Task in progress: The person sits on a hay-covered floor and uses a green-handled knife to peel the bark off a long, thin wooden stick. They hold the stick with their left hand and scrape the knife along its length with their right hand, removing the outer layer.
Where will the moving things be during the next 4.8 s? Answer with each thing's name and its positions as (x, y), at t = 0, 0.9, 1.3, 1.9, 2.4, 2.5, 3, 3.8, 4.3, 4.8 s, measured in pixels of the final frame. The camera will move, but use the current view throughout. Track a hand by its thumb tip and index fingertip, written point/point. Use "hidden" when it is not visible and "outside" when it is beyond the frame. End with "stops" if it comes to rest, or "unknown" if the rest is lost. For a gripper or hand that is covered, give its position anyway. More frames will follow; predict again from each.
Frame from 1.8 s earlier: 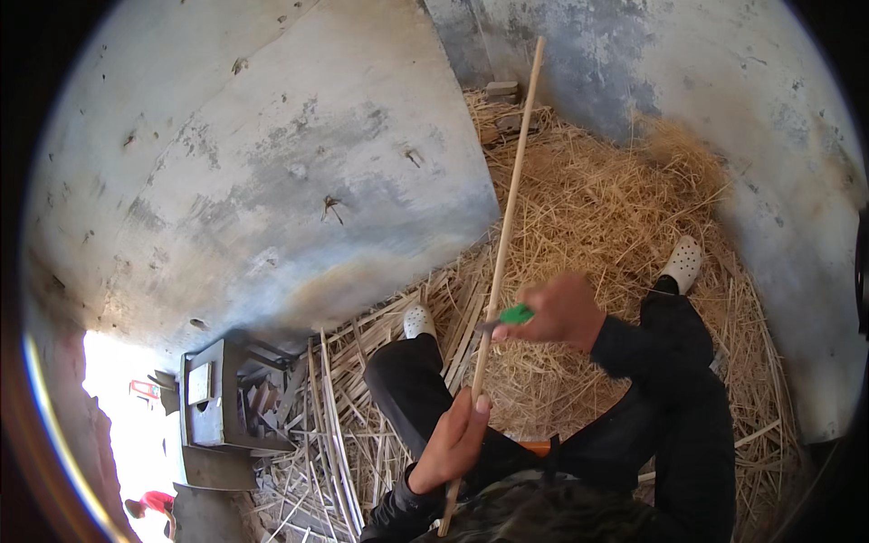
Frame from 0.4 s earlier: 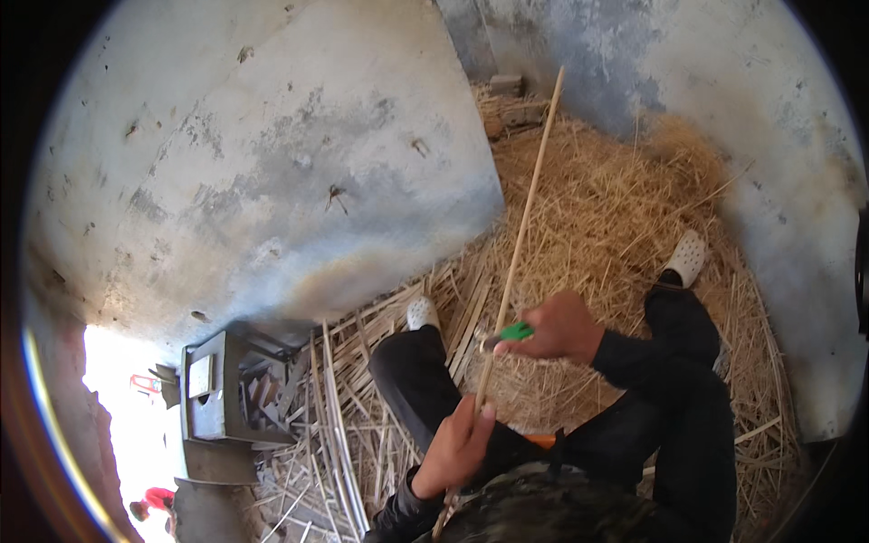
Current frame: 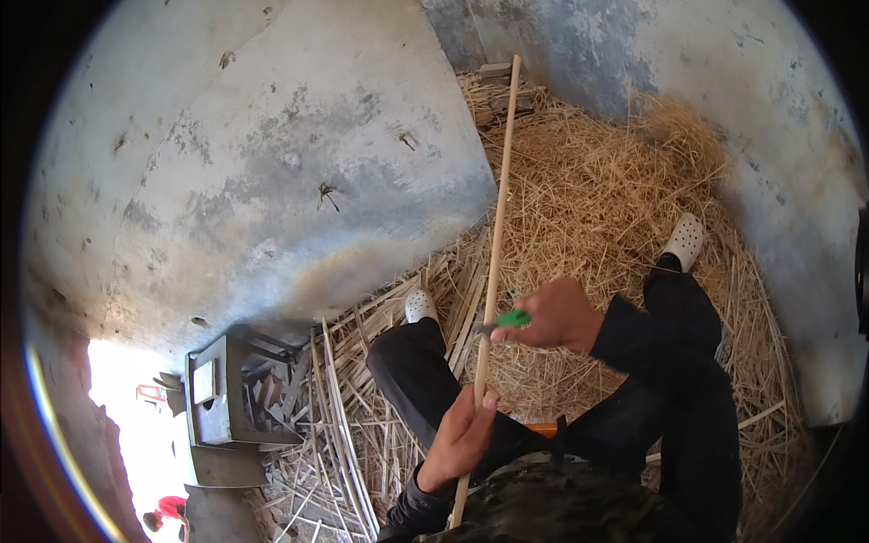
long thin wooden stick: (492, 291) (489, 285) (514, 290) (496, 284) (495, 289) (487, 286) (507, 297) (553, 268) (544, 216) (530, 221)
green-handled knife: (512, 320) (516, 293) (553, 202) (528, 260) (529, 248) (516, 283) (539, 234) (586, 178) (571, 210) (555, 210)
left hand: (492, 399)/(494, 409) (492, 406)/(484, 407) (503, 415)/(492, 415) (498, 415)/(480, 408) (501, 415)/(482, 409) (497, 415)/(478, 409) (504, 422)/(485, 413) (506, 374)/(522, 390) (541, 243)/(552, 251) (513, 283)/(524, 284)
right hand: (503, 330)/(549, 310) (502, 297)/(545, 283) (514, 286)/(558, 276) (505, 289)/(551, 283) (512, 277)/(555, 273) (505, 299)/(549, 292) (515, 273)/(557, 274) (564, 170)/(570, 197) (553, 210)/(593, 225) (530, 230)/(574, 230)

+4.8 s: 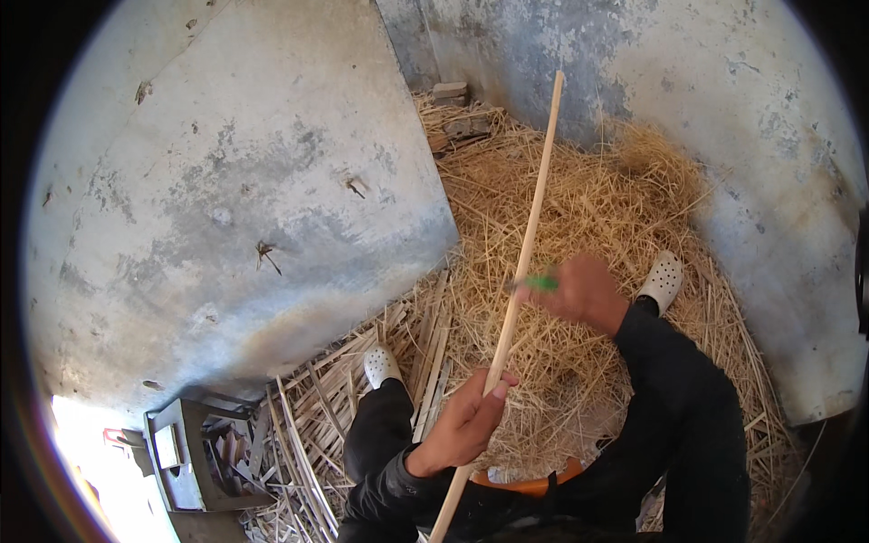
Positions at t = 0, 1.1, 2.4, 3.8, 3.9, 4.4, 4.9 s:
long thin wooden stick: (515, 305) (496, 365) (504, 379) (477, 391) stops
green-handled knife: (540, 282) (531, 263) (541, 243) (503, 377) (500, 376) (514, 368) (506, 394)
left hand: (499, 385)/(510, 381) (495, 476)/(500, 463) (504, 497)/(506, 473) (482, 491)/(476, 458) stops
right hand: (513, 313)/(561, 303) (507, 292)/(550, 289) (528, 262)/(565, 264) (484, 419)/(533, 375) (485, 412)/(528, 361) (496, 396)/(534, 360) (490, 428)/(540, 387)

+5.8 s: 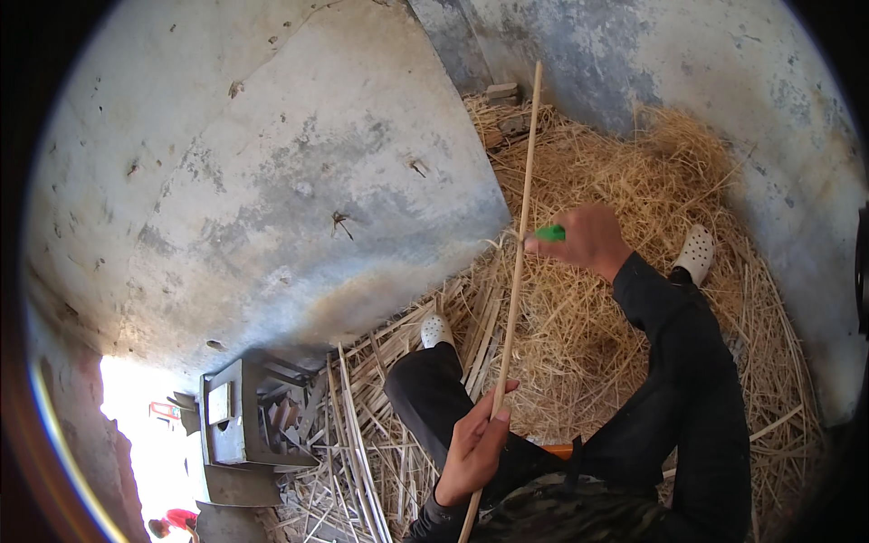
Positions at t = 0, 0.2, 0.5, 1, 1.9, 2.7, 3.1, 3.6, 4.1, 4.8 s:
long thin wooden stick: (515, 301) (562, 314) (503, 294) (492, 291) (545, 295) (500, 300) (519, 300) (497, 298) (499, 298) (578, 317)
green-handled knife: (549, 233) (629, 162) (559, 278) (520, 328) (616, 173) (524, 334) (551, 241) (526, 302) (531, 293) (628, 155)
left hand: (507, 413)/(511, 386) (526, 430)/(531, 403) (483, 390)/(513, 377) (481, 392)/(506, 385) (505, 411)/(530, 411) (486, 390)/(503, 406) (491, 405)/(507, 422) (480, 389)/(490, 407) (485, 396)/(493, 414) (520, 446)/(523, 470)
right hand: (537, 234)/(583, 238) (600, 157)/(632, 184) (542, 292)/(586, 285) (506, 348)/(554, 321) (584, 174)/(620, 201) (511, 359)/(553, 327) (529, 269)/(566, 272) (506, 334)/(553, 314) (514, 312)/(559, 295) (611, 156)/(641, 176)

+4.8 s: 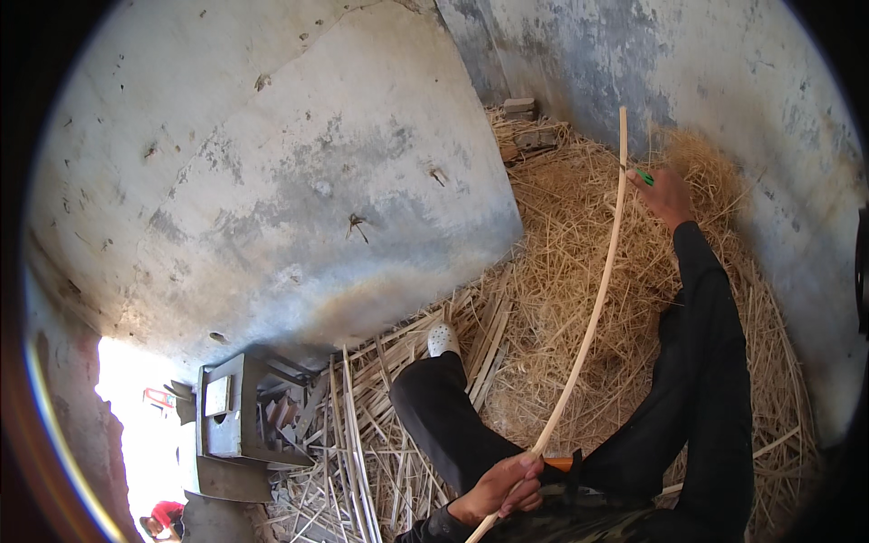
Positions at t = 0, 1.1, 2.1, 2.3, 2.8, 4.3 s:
long thin wooden stick: (591, 330) (514, 317) (539, 324) (545, 322) (554, 327) (548, 323)
green-handled knife: (644, 176) (540, 362) (572, 258) (581, 240) (634, 191) (587, 231)
left hand: (528, 453)/(530, 477) (488, 413)/(500, 431) (505, 426)/(513, 448) (511, 430)/(520, 451) (519, 434)/(526, 453) (514, 426)/(523, 448)
right hand: (627, 176)/(655, 196) (530, 376)/(561, 352) (552, 285)/(590, 281) (567, 249)/(603, 252) (615, 184)/(644, 214) (574, 234)/(609, 248)

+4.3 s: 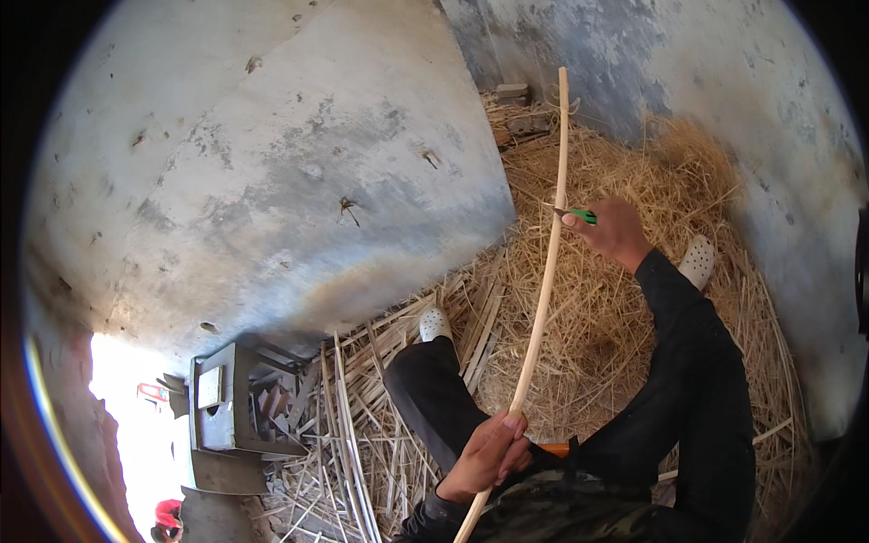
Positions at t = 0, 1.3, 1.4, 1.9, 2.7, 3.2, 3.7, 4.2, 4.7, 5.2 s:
long thin wooden stick: (543, 307) (521, 297) (517, 295) (515, 300) (522, 303) (574, 315) (520, 305) stops
green-handled knife: (581, 214) (550, 294) (537, 340) (536, 313) (554, 238) (629, 161) (596, 239) (535, 332) (534, 326) (538, 293)
left hand: (510, 413)/(521, 435) (493, 398)/(506, 420) (492, 399)/(505, 420) (499, 399)/(507, 420) (502, 401)/(510, 422) (523, 442)/(527, 462) (502, 399)/(513, 416) (497, 396)/(507, 417) (500, 399)/(509, 420) (500, 409)/(506, 429)
right hand: (568, 218)/(603, 233) (530, 333)/(573, 312) (525, 347)/(567, 323) (523, 328)/(561, 304) (541, 254)/(580, 243) (605, 160)/(635, 184) (574, 243)/(611, 260) (522, 345)/(566, 324) (517, 352)/(560, 326) (529, 308)/(566, 298)

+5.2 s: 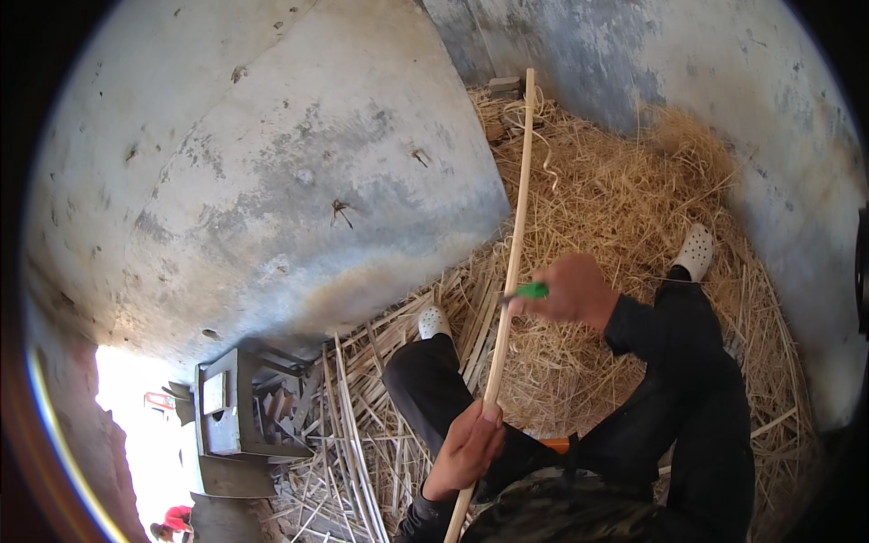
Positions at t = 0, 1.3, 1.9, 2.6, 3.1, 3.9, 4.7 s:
long thin wooden stick: (506, 305) (510, 298) (513, 301) (510, 296) (571, 320) (516, 298) (503, 293)
green-handled knife: (530, 291) (544, 286) (537, 282) (543, 260) (637, 166) (547, 260) (525, 308)
left hand: (492, 409)/(499, 429) (493, 405)/(506, 418) (501, 412)/(503, 426) (498, 408)/(500, 427) (529, 443)/(534, 448) (496, 411)/(507, 421) (491, 399)/(497, 417)
right hand: (520, 307)/(559, 294) (526, 317)/(568, 299) (519, 312)/(563, 295) (528, 276)/(574, 265) (611, 160)/(643, 183) (523, 297)/(572, 289) (509, 341)/(553, 306)

